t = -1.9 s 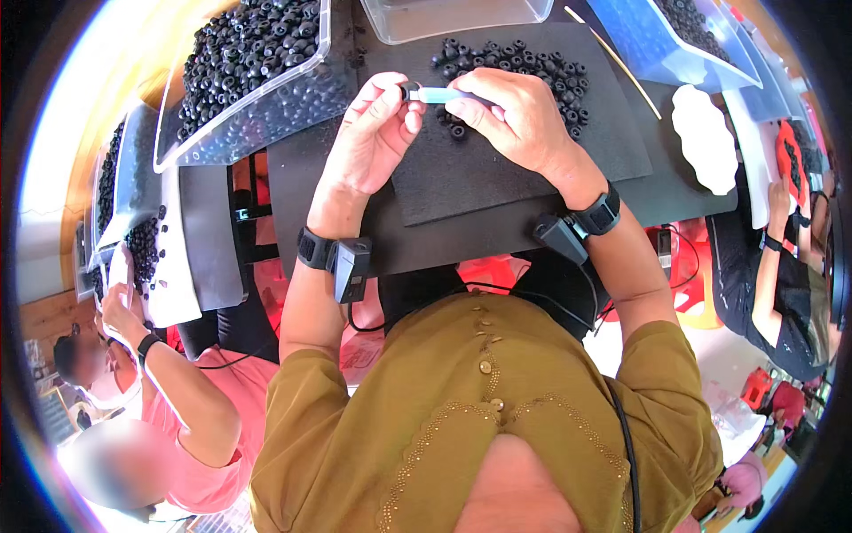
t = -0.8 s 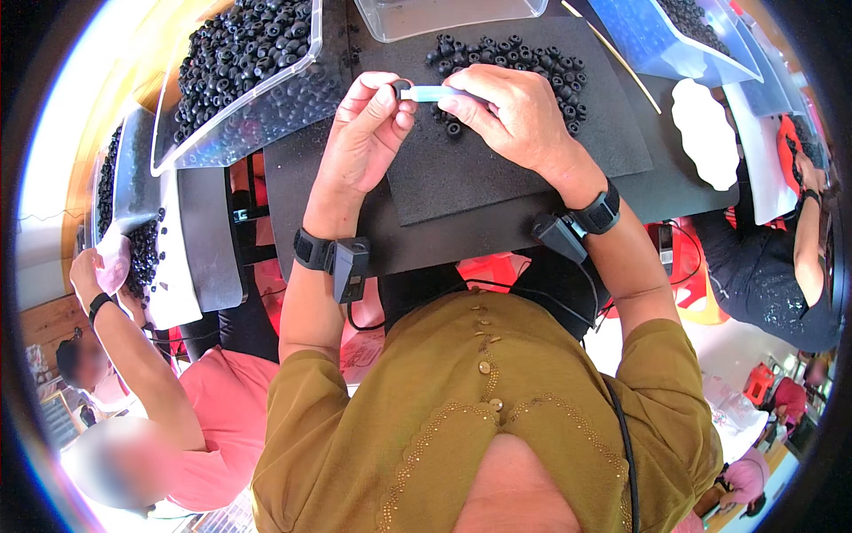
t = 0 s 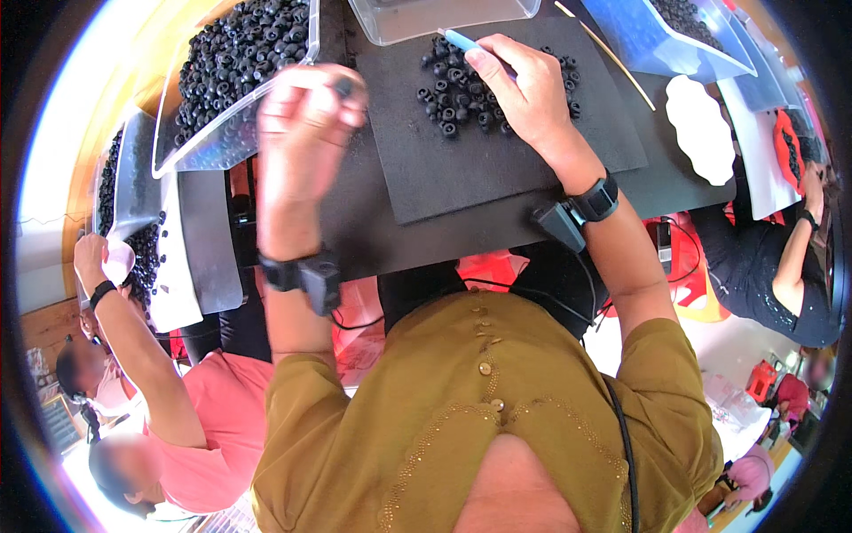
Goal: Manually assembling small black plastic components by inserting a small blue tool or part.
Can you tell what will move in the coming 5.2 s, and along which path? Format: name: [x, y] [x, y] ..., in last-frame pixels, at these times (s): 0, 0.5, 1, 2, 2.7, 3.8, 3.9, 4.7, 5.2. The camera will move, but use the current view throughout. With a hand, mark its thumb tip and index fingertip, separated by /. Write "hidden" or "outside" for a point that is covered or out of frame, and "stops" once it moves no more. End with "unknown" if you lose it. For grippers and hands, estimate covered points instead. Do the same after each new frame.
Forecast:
blue craft knife: [473, 48] [468, 48] [469, 52] [436, 93] [434, 94] [441, 78] [439, 79] [473, 51] [458, 68]
small black plastic cap: hidden hidden [421, 93] [389, 84] [393, 89] [422, 97] [417, 96] hidden hidden
small black plastic cap: hidden hidden hidden [418, 123] [418, 123] [418, 123] [418, 123] [418, 123] [395, 91]
left hand: [321, 99]/[330, 88] [393, 111]/[396, 101] [414, 105]/[423, 89] [371, 91]/[382, 72] [379, 93]/[384, 81] [409, 105]/[412, 93] [398, 103]/[402, 90] [419, 129]/[419, 115] [381, 95]/[390, 78]
right hand: [471, 56]/[478, 55] [466, 56]/[472, 53] [469, 60]/[474, 57] [439, 105]/[445, 90] [437, 105]/[447, 95] [425, 105]/[435, 93] [422, 107]/[430, 94] [457, 63]/[464, 54] [446, 82]/[453, 71]

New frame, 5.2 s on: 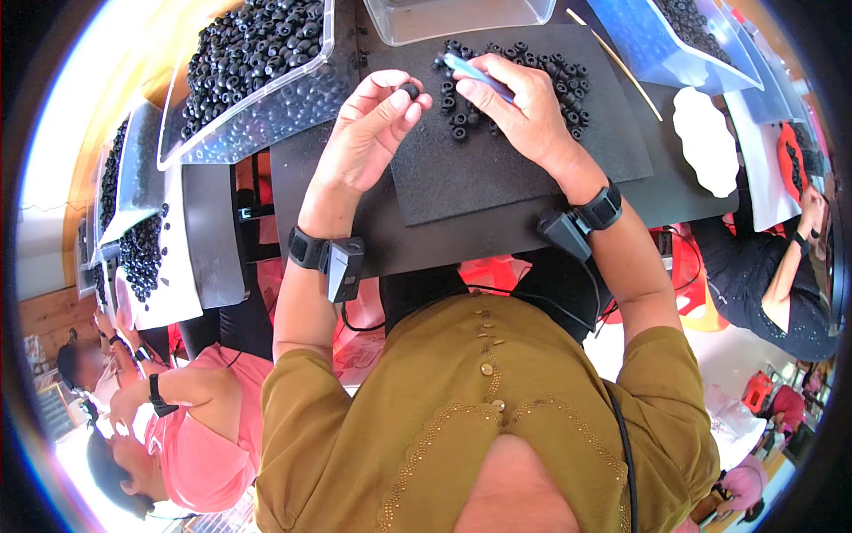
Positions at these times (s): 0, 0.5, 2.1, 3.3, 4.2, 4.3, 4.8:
blue craft knife: [471, 72] [444, 102] [448, 97] hidden [461, 85] [464, 90] [495, 55]
small black plastic cap: [409, 92] [400, 89] [398, 93] [405, 94] [450, 117] [448, 119] hidden
left hand: [394, 96]/[403, 78] [378, 97]/[392, 77] [382, 98]/[394, 85] [388, 98]/[397, 86] [435, 119]/[438, 106] [436, 120]/[440, 106] [185, 78]/[178, 71]
right hand: [459, 85]/[466, 74] [446, 116]/[448, 100] [451, 108]/[453, 95] unknown

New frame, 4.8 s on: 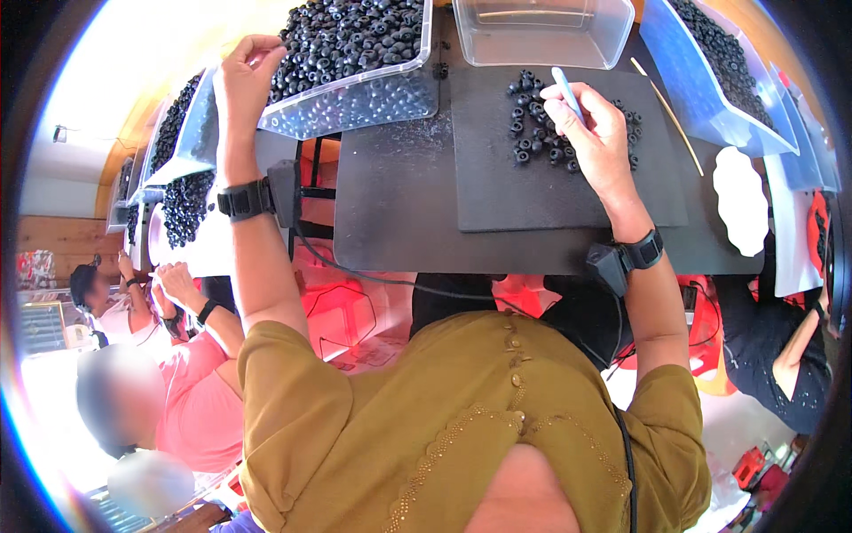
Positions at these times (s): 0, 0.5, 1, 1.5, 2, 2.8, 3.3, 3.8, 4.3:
blue craft knife: [567, 92] [582, 83] [583, 85] [553, 99] [528, 116] [522, 121] [522, 120] [570, 77] [532, 105]
small black plastic cap: [522, 157] [522, 157] [529, 154] [490, 106] [489, 104] [489, 106] [488, 107] [511, 149] [514, 126]
left hand: [280, 45]/[275, 37] [512, 148]/[516, 131] [526, 157]/[528, 141] [471, 96]/[491, 92] [473, 105]/[485, 90] [472, 107]/[481, 97] [470, 106]/[479, 98] [494, 150]/[500, 142] [497, 124]/[504, 119]
right hand: [550, 104]/[545, 99] [565, 87]/[566, 83] [565, 87]/[569, 82] [536, 109]/[543, 96] [526, 125]/[531, 120] [523, 130]/[532, 123] [522, 130]/[531, 122] [568, 82]/[567, 83] [518, 115]/[519, 117]

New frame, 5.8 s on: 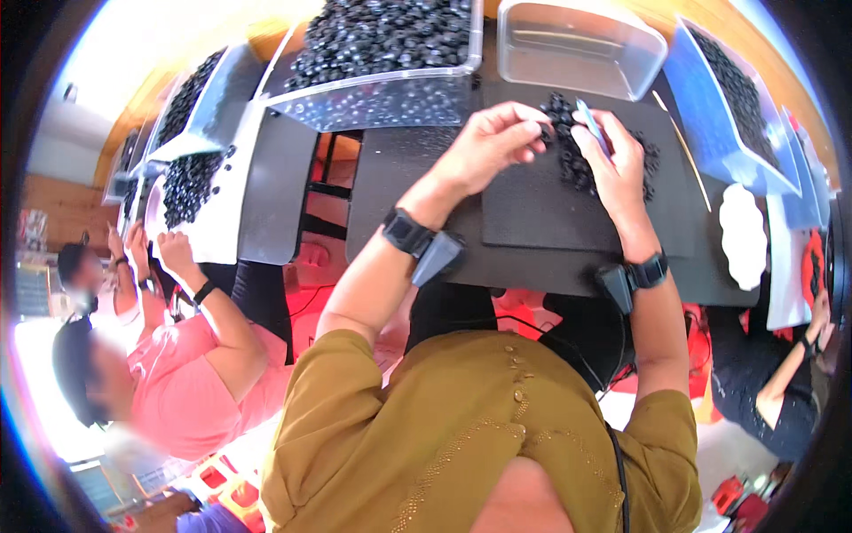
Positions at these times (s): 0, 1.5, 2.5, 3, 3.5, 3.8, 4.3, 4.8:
blue craft knife: [591, 125] [593, 133] [558, 141] [560, 140] [591, 108] [576, 138] [606, 110] [607, 114]
small black plastic cap: [546, 132] hidden [526, 121] [528, 123] [537, 139] [556, 159] hidden hidden
left hand: [535, 127]/[546, 123] [548, 154]/[551, 139] [509, 120]/[518, 108] [511, 121]/[519, 114] [527, 134]/[532, 130] [548, 160]/[549, 151] [375, 48]/[376, 33] [541, 150]/[546, 135]
right hand: [576, 129]/[581, 118] [566, 145]/[563, 145] [554, 150]/[561, 140] [556, 149]/[563, 139] [588, 117]/[579, 121] [554, 159]/[558, 149] [588, 116]/[585, 119] [590, 115]/[591, 114]

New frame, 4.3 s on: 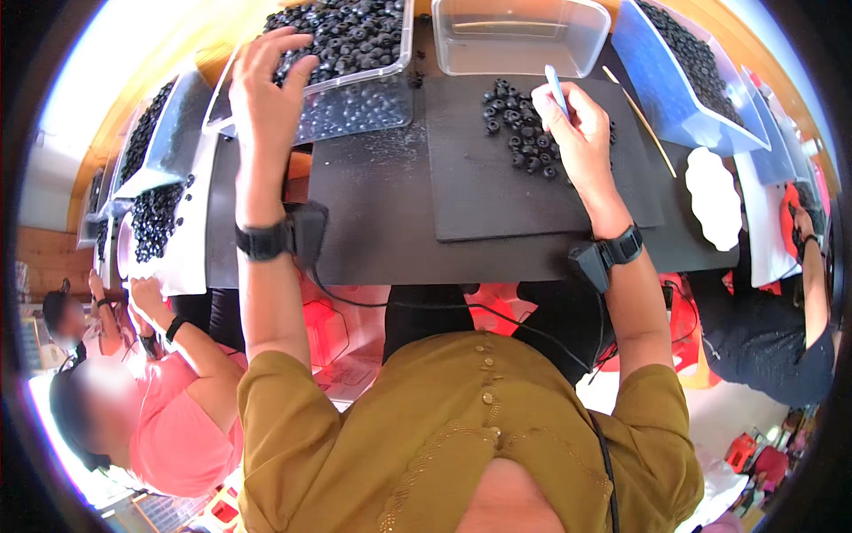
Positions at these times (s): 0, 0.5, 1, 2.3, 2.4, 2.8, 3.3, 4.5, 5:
blue craft knife: [556, 91] [557, 95] [516, 123] [502, 127] [502, 126] [501, 127] [520, 100] [558, 90] [559, 94]
small black plastic cap: hidden [495, 134] [493, 127] [468, 111] [468, 111] [467, 114] [474, 121] hidden hidden
left hand: [315, 57]/[315, 42] [494, 140]/[498, 124] [475, 121]/[484, 114] [449, 110]/[459, 97] [447, 111]/[460, 98] [451, 112]/[459, 102] [459, 118]/[467, 113] [473, 98]/[481, 76] [515, 173]/[521, 156]
right hand: [537, 99]/[535, 102] [540, 98]/[542, 97] [494, 144]/[499, 120] [500, 138]/[506, 126] [500, 138]/[506, 126] [500, 138]/[507, 128] [521, 105]/[514, 109] [541, 98]/[535, 101] [543, 99]/[541, 96]

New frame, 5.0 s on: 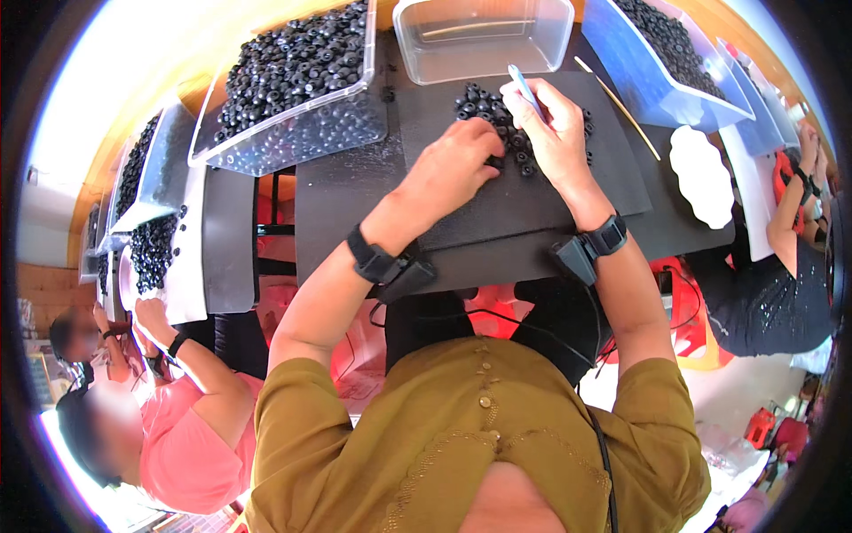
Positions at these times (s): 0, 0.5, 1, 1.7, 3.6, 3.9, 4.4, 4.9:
blue craft knife: [524, 89] [525, 88] [495, 110] [483, 118] [465, 137] [465, 134] [509, 87] [478, 125]
small black plastic cap: [494, 163] [476, 163] [436, 128] [428, 128] [426, 127] [427, 128] [456, 157] [463, 149]
left hand: [492, 174]/[495, 156] [475, 172]/[483, 157] [425, 131]/[433, 117] [414, 137]/[424, 112] [410, 133]/[419, 115] [414, 133]/[420, 119] [439, 158]/[446, 148] [451, 151]/[455, 143]
right hand: [509, 96]/[507, 93] [507, 93]/[509, 90] [482, 119]/[488, 105] [475, 129]/[481, 117] [466, 148]/[470, 134] [467, 147]/[472, 134] [505, 93]/[505, 95] [461, 150]/[467, 141]

